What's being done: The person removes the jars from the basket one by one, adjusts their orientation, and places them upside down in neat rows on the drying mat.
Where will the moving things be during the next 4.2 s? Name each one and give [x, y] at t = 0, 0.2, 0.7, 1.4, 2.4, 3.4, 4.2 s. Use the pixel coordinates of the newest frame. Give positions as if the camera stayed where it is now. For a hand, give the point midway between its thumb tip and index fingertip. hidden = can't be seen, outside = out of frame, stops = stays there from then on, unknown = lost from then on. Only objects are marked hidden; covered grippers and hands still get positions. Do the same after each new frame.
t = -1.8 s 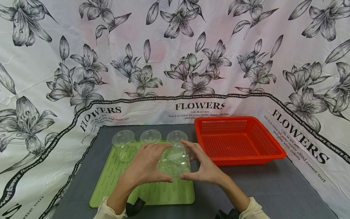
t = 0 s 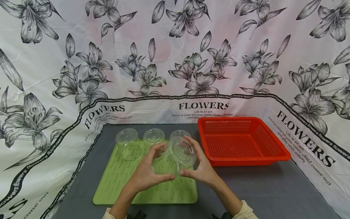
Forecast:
clear plastic jar: [176, 156] [174, 156] [172, 157] [171, 159] [154, 159] [135, 162] [126, 164]
left hand: [173, 159] [172, 159] [169, 159] [139, 157] [113, 168] [112, 170] [111, 170]
right hand: [184, 152] [183, 152] [180, 152] [179, 152] [160, 152] [138, 155] [129, 155]

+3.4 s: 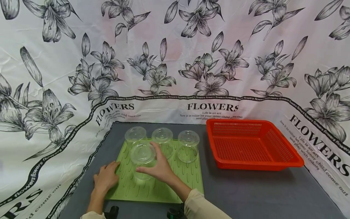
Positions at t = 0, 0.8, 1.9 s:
clear plastic jar: [143, 161] [135, 161] [131, 163]
right hand: [147, 153] [138, 153] [135, 154]

